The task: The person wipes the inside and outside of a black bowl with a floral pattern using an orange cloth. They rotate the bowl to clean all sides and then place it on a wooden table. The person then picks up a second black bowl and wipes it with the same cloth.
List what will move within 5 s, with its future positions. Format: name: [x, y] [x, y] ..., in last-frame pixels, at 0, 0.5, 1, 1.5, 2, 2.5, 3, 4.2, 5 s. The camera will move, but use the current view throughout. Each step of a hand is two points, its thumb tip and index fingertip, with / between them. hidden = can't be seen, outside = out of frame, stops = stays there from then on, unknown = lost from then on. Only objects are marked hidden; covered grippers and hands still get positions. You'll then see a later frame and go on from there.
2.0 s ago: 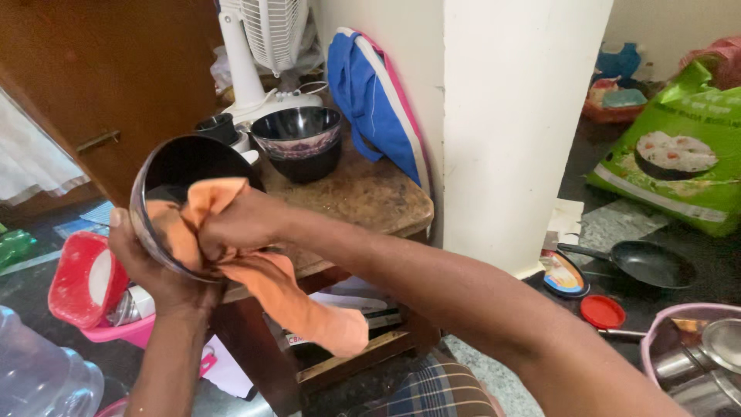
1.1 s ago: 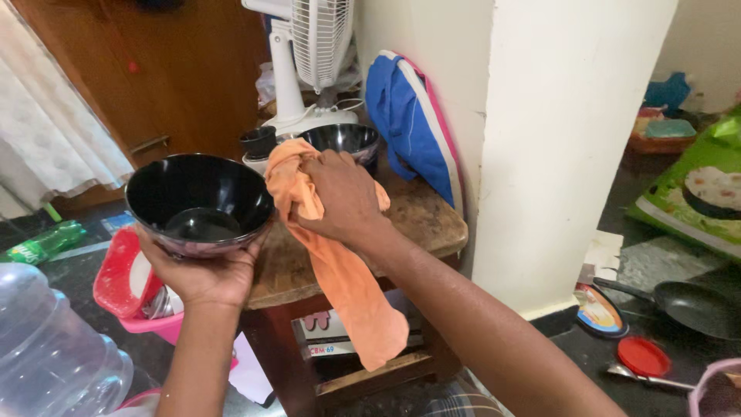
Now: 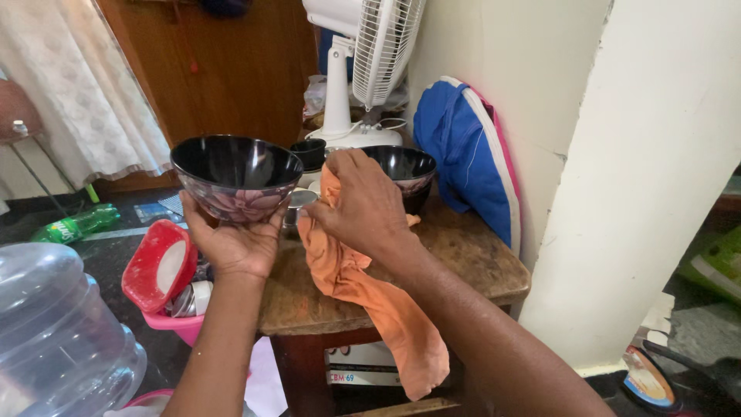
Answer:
black floral bowl: [237, 178] [286, 167] [335, 200] [372, 195] [399, 205] [455, 224] [455, 224] hidden hidden
black floral bowl with yellow stickers: [397, 170] [397, 170] [397, 170] [397, 170] [397, 170] [397, 170] [384, 113] [320, 182] [315, 217]
orange cloth: [359, 284] [371, 294] [377, 294] [371, 285] [403, 269] [406, 275] [401, 281] [392, 313] [349, 295]
left hand: [178, 196]/[221, 163] [259, 152]/[233, 140] [315, 180]/[276, 163] [341, 182]/[308, 167] [358, 181]/[326, 166] [406, 186]/[404, 169] [372, 148]/[357, 143] [253, 172]/[309, 158] [255, 207]/[297, 197]
right hand: [303, 210]/[334, 173] [298, 268]/[319, 219] [324, 266]/[327, 225] [335, 235]/[343, 204] [410, 201]/[417, 185] [430, 192]/[439, 186] [424, 198]/[432, 194] [356, 250]/[377, 209] [295, 243]/[304, 187]

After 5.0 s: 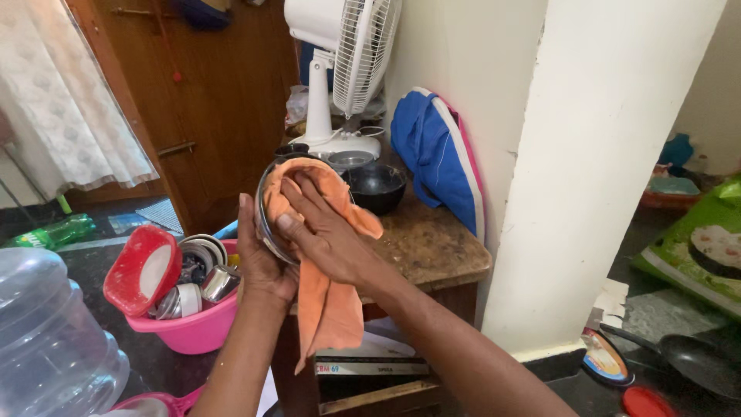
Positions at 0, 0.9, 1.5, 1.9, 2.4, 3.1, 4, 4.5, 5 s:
black floral bowl with yellow stickers: [295, 212] [306, 220] [275, 214] [278, 205] [290, 197] [282, 193] [287, 197] [271, 192] [286, 191]
orange cloth: [324, 272] [342, 289] [325, 277] [274, 300] [277, 278] [256, 269] [284, 297] [254, 284] [289, 277]
left hand: [242, 201]/[278, 192] [251, 202]/[284, 205] [217, 206]/[257, 197] [210, 212]/[253, 212] [223, 208]/[260, 198] [220, 200]/[254, 186] [233, 202]/[267, 188] [224, 205]/[267, 199] [225, 216]/[264, 198]
right hand: [276, 229]/[283, 182] [294, 229]/[298, 206] [287, 237]/[275, 223] [255, 236]/[246, 216] [246, 220]/[249, 198] [246, 219]/[245, 200] [247, 281]/[274, 194] [268, 207]/[254, 205] [268, 207]/[254, 201]

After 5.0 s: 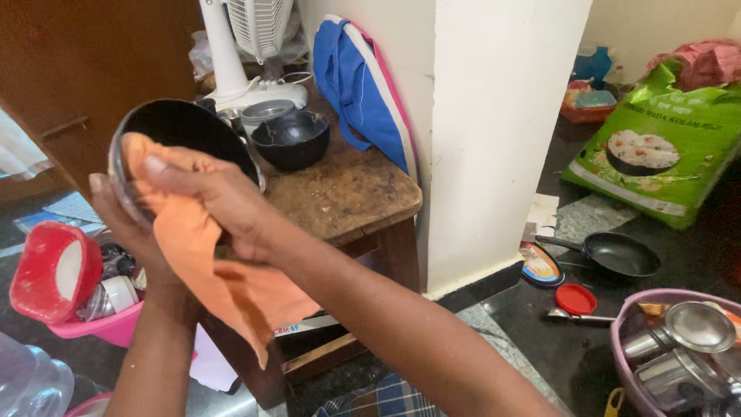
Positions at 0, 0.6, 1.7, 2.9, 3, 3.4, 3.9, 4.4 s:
black floral bowl with yellow stickers: [185, 160] [165, 157] [205, 184] [204, 177] [200, 172] [195, 185] [179, 184] [191, 171]
orange cloth: [203, 255] [217, 261] [253, 273] [260, 279] [211, 246] [266, 262] [223, 289] [192, 278]
left hand: [101, 199]/[153, 171] [130, 194]/[162, 167] [116, 170]/[164, 155] [122, 179]/[167, 181] [120, 188]/[166, 178] [115, 184]/[167, 160] [86, 196]/[137, 183] [101, 197]/[147, 185]
right hand: [154, 180]/[136, 176] [172, 168]/[154, 167] [197, 192]/[181, 169] [183, 211]/[184, 216] [163, 191]/[164, 202] [210, 195]/[198, 185] [153, 236]/[140, 225] [154, 224]/[144, 216]

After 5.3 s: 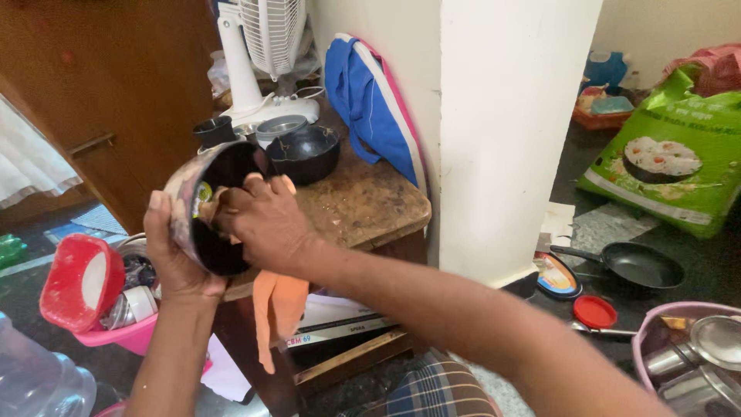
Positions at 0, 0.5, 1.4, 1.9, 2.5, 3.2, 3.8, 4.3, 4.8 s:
black floral bowl with yellow stickers: [218, 206] [219, 201] [198, 202] [203, 205] [201, 203] [199, 193] [211, 185] [200, 202] [194, 198]
orange cloth: [276, 290] [279, 285] [261, 290] [255, 276] [267, 293] [252, 286] [266, 293] [250, 300] [265, 294]
left hand: [149, 196]/[194, 175] [151, 197]/[201, 181] [127, 202]/[173, 175] [137, 201]/[180, 177] [120, 204]/[167, 175] [132, 215]/[172, 217] [129, 207]/[189, 180] [121, 218]/[168, 188] [123, 204]/[162, 183]
right hand: [231, 238]/[212, 222] [243, 235]/[227, 229] [206, 240]/[185, 227] [226, 225]/[201, 210] [221, 226]/[203, 205] [183, 237]/[174, 230] [216, 225]/[217, 211] [210, 242]/[199, 226] [214, 243]/[207, 229]

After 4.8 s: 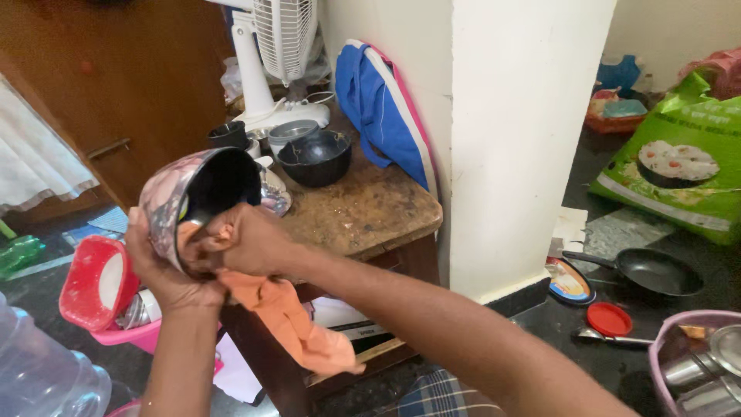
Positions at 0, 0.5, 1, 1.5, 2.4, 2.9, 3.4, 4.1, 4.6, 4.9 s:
black floral bowl with yellow stickers: [199, 206] [213, 207] [197, 208] [222, 198] [186, 204] [196, 207] [188, 206] [198, 206] [200, 206] [220, 213]
orange cloth: [269, 301] [269, 299] [253, 308] [277, 303] [260, 299] [276, 299] [301, 220] [272, 287] [248, 225] [277, 223]
left hand: [129, 213]/[167, 192] [145, 220]/[186, 199] [119, 227]/[160, 192] [152, 222]/[198, 194] [115, 233]/[155, 206] [130, 230]/[169, 207] [107, 229]/[165, 189] [126, 224]/[173, 193] [124, 219]/[187, 189] [150, 219]/[193, 197]
right hand: [218, 250]/[212, 237] [210, 260]/[223, 252] [200, 252]/[199, 239] [217, 231]/[212, 214] [185, 260]/[188, 248] [193, 264]/[187, 248] [322, 116]/[328, 106] [199, 227]/[185, 196] [239, 146]/[246, 105] [229, 147]/[217, 105]

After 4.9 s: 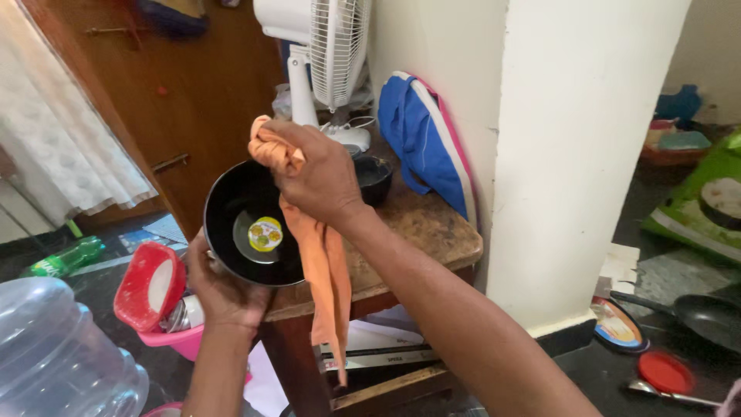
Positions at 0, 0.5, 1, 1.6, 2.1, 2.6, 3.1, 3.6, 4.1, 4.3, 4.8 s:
black floral bowl with yellow stickers: [259, 225] [240, 207] [252, 219] [249, 214] [261, 233] [261, 234] [262, 212] [235, 217] [235, 219] [236, 213] [287, 215]
orange cloth: [313, 237] [305, 250] [314, 238] [304, 259] [313, 247] [325, 240] [318, 247] [289, 268] [287, 259] [330, 239] [358, 248]
left hand: [197, 227]/[235, 208] [217, 228]/[200, 181] [223, 223]/[226, 201] [240, 230]/[193, 193] [220, 239]/[210, 182] [223, 225]/[237, 202] [240, 230]/[210, 193] [221, 239]/[175, 209] [201, 235]/[194, 212] [192, 230]/[210, 206] [249, 231]/[283, 225]
right hand: [273, 163]/[267, 125] [283, 170]/[294, 132] [272, 166]/[266, 124] [302, 180]/[323, 156] [279, 172]/[288, 139] [279, 172]/[273, 141] [308, 185]/[317, 159] [300, 207]/[318, 179] [295, 216]/[321, 188] [359, 189]/[350, 180] [356, 155]/[321, 152]

